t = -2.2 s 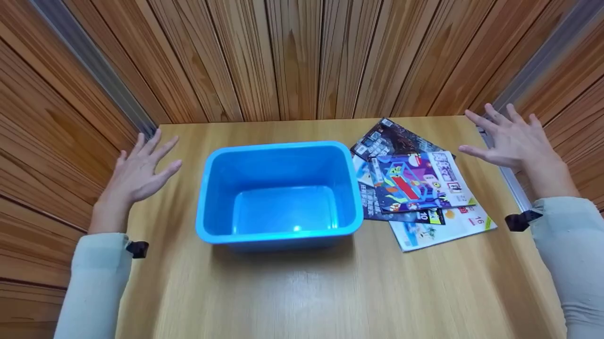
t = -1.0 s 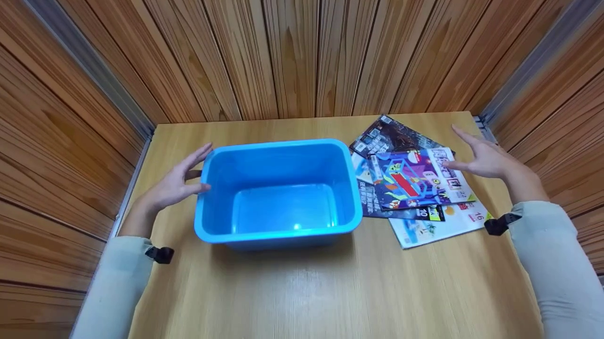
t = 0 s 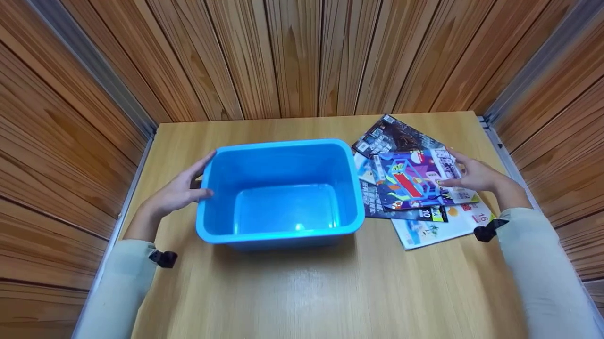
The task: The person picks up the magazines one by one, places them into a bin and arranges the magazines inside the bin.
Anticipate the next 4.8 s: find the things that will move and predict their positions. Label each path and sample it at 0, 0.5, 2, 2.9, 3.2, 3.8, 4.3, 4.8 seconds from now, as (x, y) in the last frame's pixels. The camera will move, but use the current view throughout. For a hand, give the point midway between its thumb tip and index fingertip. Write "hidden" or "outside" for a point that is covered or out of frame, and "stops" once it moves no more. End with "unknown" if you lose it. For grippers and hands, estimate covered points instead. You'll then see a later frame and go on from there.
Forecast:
purple cartoon-cover magazine: (425, 178) (426, 178) (427, 178) (424, 171) (425, 170) (426, 153) stops
left hand: (219, 170) (219, 172) (219, 171) (219, 172) (220, 171) (220, 172) (229, 212) (247, 248)
right hand: (448, 164) (444, 169) (458, 168) (454, 158) (455, 156) (463, 141) stops

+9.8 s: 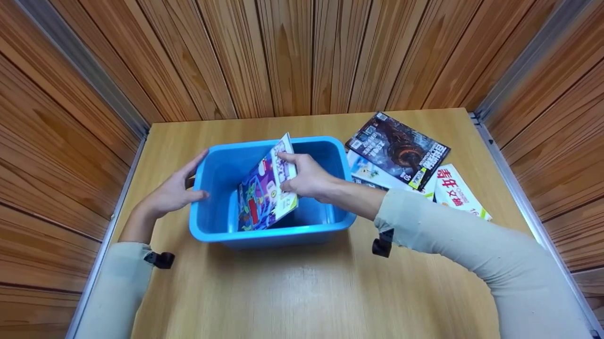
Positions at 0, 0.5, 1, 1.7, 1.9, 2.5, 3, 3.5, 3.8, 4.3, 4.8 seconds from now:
purple cartoon-cover magazine: (267, 187) (266, 189) (270, 190) (279, 198) (280, 198) (282, 201) stops
right hand: (281, 168) (276, 172) (282, 179) (295, 191) (297, 193) (304, 195) (301, 193) (298, 188) (301, 180) (317, 166) (344, 149)

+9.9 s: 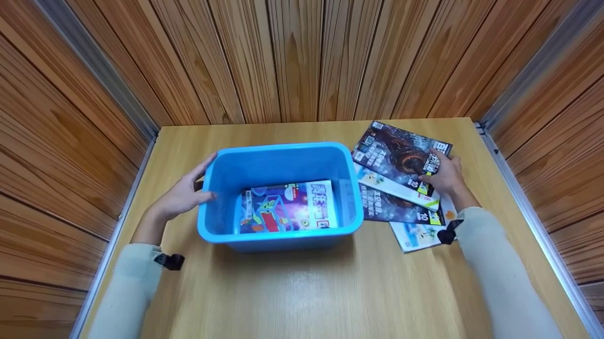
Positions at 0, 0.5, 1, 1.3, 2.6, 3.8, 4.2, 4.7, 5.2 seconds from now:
dark sci-fi cover magazine: (402, 156) (403, 157) (403, 156) (403, 155) (409, 147) stops
right hand: (431, 162) (438, 162) (433, 160) (432, 158) (443, 148) (444, 140) stops

